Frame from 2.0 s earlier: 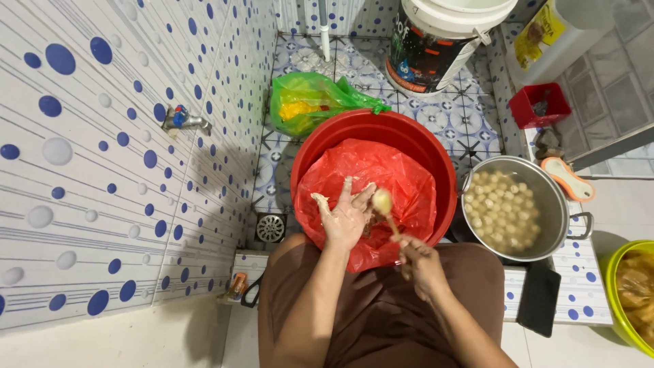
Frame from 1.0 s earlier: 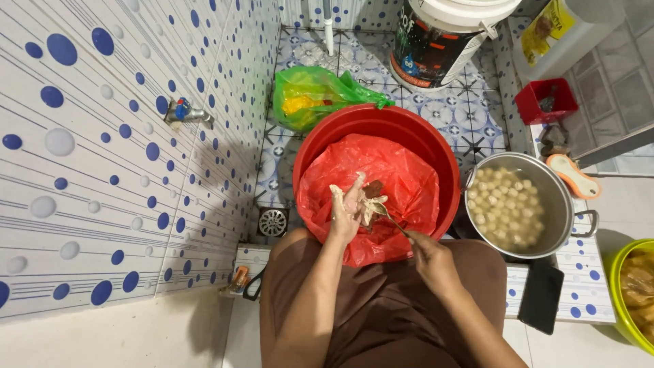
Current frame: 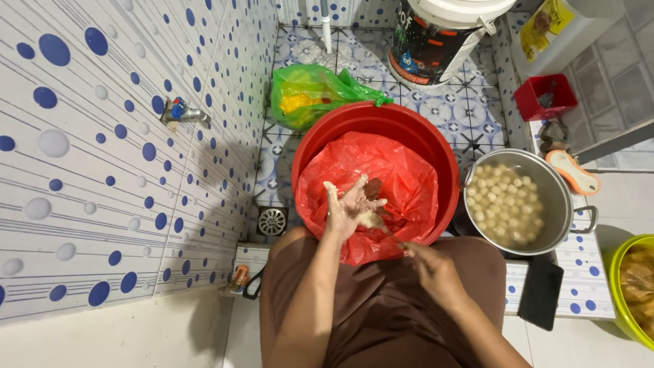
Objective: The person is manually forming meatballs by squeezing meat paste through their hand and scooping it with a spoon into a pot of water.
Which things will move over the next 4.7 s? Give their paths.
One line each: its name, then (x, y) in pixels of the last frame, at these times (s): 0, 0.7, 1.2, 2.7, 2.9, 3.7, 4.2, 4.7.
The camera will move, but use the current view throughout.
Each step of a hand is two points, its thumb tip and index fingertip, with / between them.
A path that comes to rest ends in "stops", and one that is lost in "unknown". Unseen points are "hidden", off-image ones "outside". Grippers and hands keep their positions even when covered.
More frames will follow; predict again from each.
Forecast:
gold metal spoon: (388, 232) (377, 229) (380, 230) (393, 202) (386, 205) (374, 220) (372, 239) (378, 233)
left hand: (327, 187)/(362, 176) (320, 188)/(358, 172) (321, 189)/(356, 173) (354, 187)/(371, 187) (358, 189)/(373, 197) (357, 195)/(381, 194) (344, 187)/(376, 196) (343, 184)/(377, 188)
right hand: (412, 253)/(402, 244) (389, 251)/(382, 241) (391, 252)/(384, 243) (408, 226)/(401, 219) (398, 225)/(390, 216) (386, 236)/(380, 229) (389, 259)/(382, 248) (393, 252)/(383, 244)

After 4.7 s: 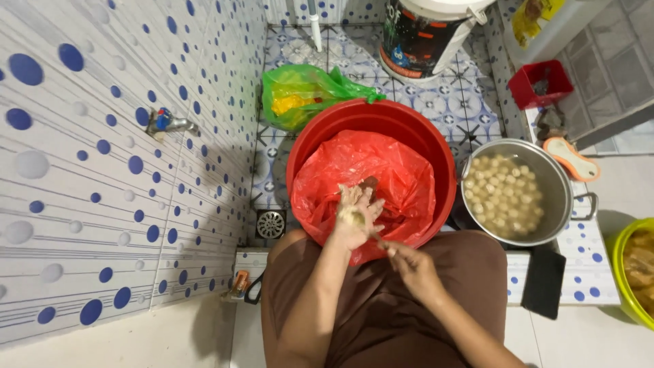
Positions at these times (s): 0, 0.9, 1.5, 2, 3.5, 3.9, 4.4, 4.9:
gold metal spoon: (374, 234) (382, 227) (395, 221) (405, 220) (413, 224) (403, 245) (423, 253) (421, 211)
left hand: (337, 186)/(372, 188) (330, 205)/(383, 180) (376, 216)/(360, 178) (383, 206)/(353, 172) (400, 257)/(386, 182) (392, 265)/(390, 189) (390, 249)/(382, 185) (386, 223)/(410, 199)
right hand: (391, 252)/(380, 245) (397, 249)/(390, 235) (413, 253)/(400, 247) (419, 244)/(412, 235) (431, 247)/(423, 237) (429, 258)/(416, 254) (451, 265)/(436, 262) (433, 226)/(428, 222)

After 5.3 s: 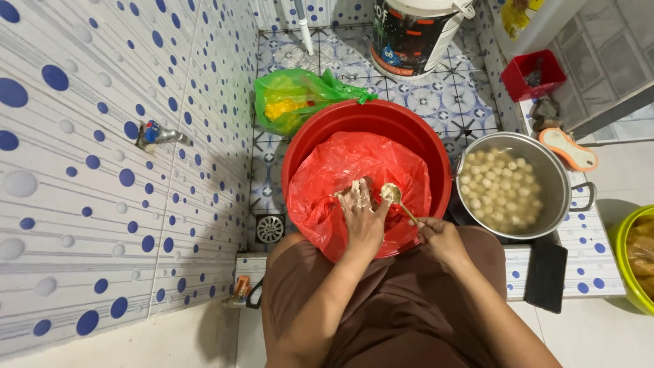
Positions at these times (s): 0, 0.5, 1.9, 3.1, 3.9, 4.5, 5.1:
gold metal spoon: (404, 208) (395, 217) (399, 212) (390, 210) (399, 212) (398, 216) (384, 206)
left hand: (376, 218)/(389, 204) (364, 204)/(365, 188) (367, 215)/(381, 205) (351, 226)/(370, 202) (351, 223)/(373, 197) (345, 231)/(370, 207) (357, 228)/(365, 222)
right hand: (419, 223)/(414, 221) (411, 231)/(407, 228) (416, 219)/(414, 216) (404, 223)/(399, 217) (411, 225)/(408, 222) (413, 230)/(408, 230) (397, 219)/(391, 212)

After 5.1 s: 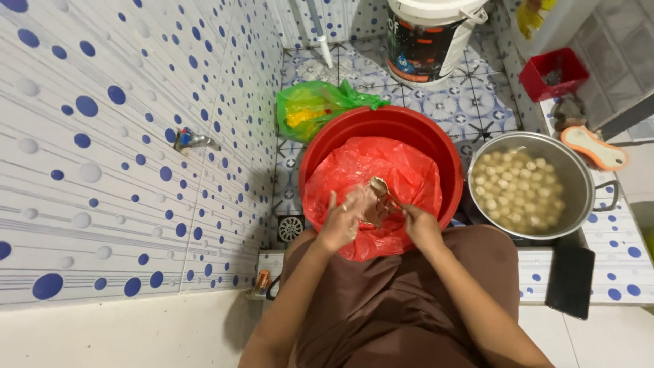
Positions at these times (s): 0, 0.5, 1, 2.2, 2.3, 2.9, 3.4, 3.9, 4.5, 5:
gold metal spoon: (392, 200) (390, 221) (377, 229) (374, 240) (381, 234) (397, 213) (391, 226) (393, 222) (374, 243) (379, 234)
left hand: (362, 218)/(369, 212) (323, 181)/(337, 170) (335, 177)/(343, 174) (326, 181)/(347, 176) (322, 180)/(345, 175) (319, 187)/(334, 176) (310, 197)/(335, 186) (306, 200)/(338, 191) (306, 201)/(343, 178) (296, 198)/(322, 183)
right hand: (405, 213)/(400, 207) (398, 234)/(393, 227) (406, 250)/(398, 246) (393, 258)/(386, 251) (400, 254)/(393, 249) (409, 232)/(401, 230) (404, 246)/(397, 238) (405, 245)/(401, 234) (397, 267)/(390, 258) (394, 252)/(390, 246)

